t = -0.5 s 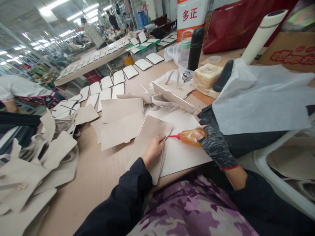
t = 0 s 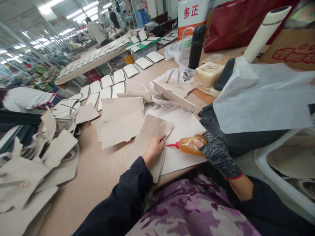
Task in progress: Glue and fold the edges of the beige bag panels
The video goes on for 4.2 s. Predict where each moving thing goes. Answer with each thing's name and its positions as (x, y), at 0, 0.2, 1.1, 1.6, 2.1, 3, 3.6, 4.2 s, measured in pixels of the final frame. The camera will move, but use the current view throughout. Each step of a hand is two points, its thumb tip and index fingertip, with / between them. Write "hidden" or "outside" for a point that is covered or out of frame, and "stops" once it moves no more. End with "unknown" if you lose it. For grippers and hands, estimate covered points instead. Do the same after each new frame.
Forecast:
glue bottle with red nozzle: (190, 146) (190, 151) (187, 168) (202, 137) (198, 139) (192, 132) stops
beige bag panel with handle: (150, 144) (150, 143) (150, 143) (151, 145) (152, 148) (145, 153) (155, 156) (157, 164)
left hand: (163, 140)/(167, 135) (164, 141)/(167, 135) (164, 141)/(166, 135) (164, 149)/(167, 148) (152, 149)/(157, 141) (133, 160)/(133, 158) (148, 172)/(145, 159) (150, 174)/(147, 162)
right hand: (196, 138)/(197, 137) (196, 143)/(196, 141) (193, 159)/(193, 157) (208, 139)/(199, 134) (202, 136)/(194, 135) (199, 144)/(202, 137) (163, 146)/(162, 143) (161, 134)/(161, 138)

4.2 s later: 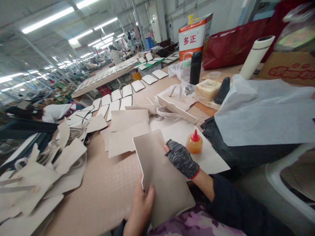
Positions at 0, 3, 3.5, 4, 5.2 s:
glue bottle with red nozzle: (194, 144) hidden hidden (199, 166) hidden
beige bag panel with handle: (161, 176) (148, 98) stops
beige bag panel with handle: (97, 123) (82, 122) (85, 144) (157, 162) (147, 163)
left hand: (154, 183)/(151, 172) (75, 129)/(78, 128) (44, 157)/(53, 151) (145, 202)/(155, 191) (161, 162)/(159, 162)

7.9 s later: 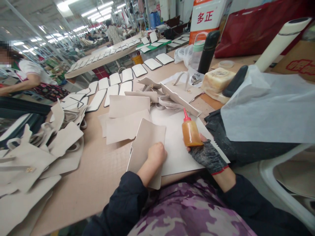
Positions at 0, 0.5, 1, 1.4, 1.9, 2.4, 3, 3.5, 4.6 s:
beige bag panel with handle: (147, 151) (146, 153) (147, 157) (147, 161) (143, 163) (142, 164) (143, 164) (143, 164) (146, 165)
left hand: (161, 150)/(161, 149) (158, 151)/(160, 152) (135, 155)/(129, 144) (132, 158)/(125, 148) (157, 163)/(156, 162) (157, 164)/(156, 164) (156, 167)/(158, 170) (156, 164)/(158, 167) (150, 156)/(149, 160)
right hand: (199, 133)/(191, 134) (196, 150)/(205, 138) (164, 153)/(165, 149) (163, 150)/(164, 149) (157, 160)/(161, 163) (159, 163)/(161, 166) (160, 164)/(160, 168) (161, 164)/(161, 168) (159, 150)/(156, 147)

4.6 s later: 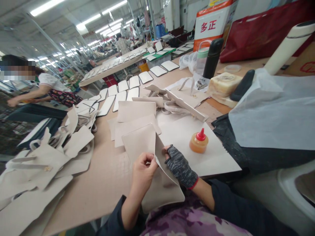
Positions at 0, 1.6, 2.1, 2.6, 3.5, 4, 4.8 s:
beige bag panel with handle: (153, 167) (150, 173) (148, 171) (150, 175) (153, 171) (155, 173) (157, 177)
left hand: (157, 158)/(156, 162) (132, 153)/(136, 151) (136, 163)/(140, 160) (142, 162)/(144, 162) (139, 161)/(143, 163) (155, 160)/(157, 162) (155, 161)/(153, 166)

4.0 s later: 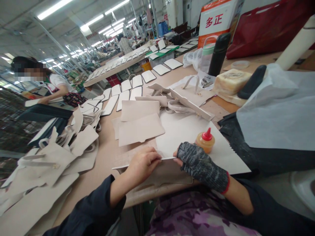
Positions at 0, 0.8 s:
right hand: (175, 157)/(175, 157) (172, 163)/(175, 160)

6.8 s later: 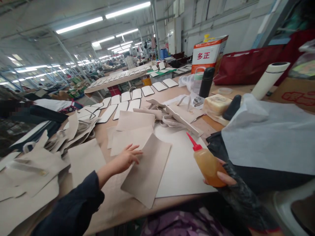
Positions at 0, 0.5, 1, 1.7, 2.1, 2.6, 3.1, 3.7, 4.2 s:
glue bottle with red nozzle: (209, 165) (196, 168) (185, 161) (179, 151) (180, 150) (179, 151) (178, 155) (176, 164) (173, 177)
beige bag panel with handle: (147, 168) (140, 162) (140, 162) (141, 162) stops
left hand: (134, 159)/(139, 165) (156, 165)/(153, 164) (151, 161)/(154, 162) (153, 161)/(155, 161) stops
right hand: (219, 170)/(216, 159) (206, 162)/(202, 160) (189, 158)/(191, 154) (183, 148)/(184, 144) (183, 147)/(184, 143) (183, 148)/(184, 144) (182, 152)/(182, 148) (180, 160)/(180, 155) (178, 171)/(177, 166)

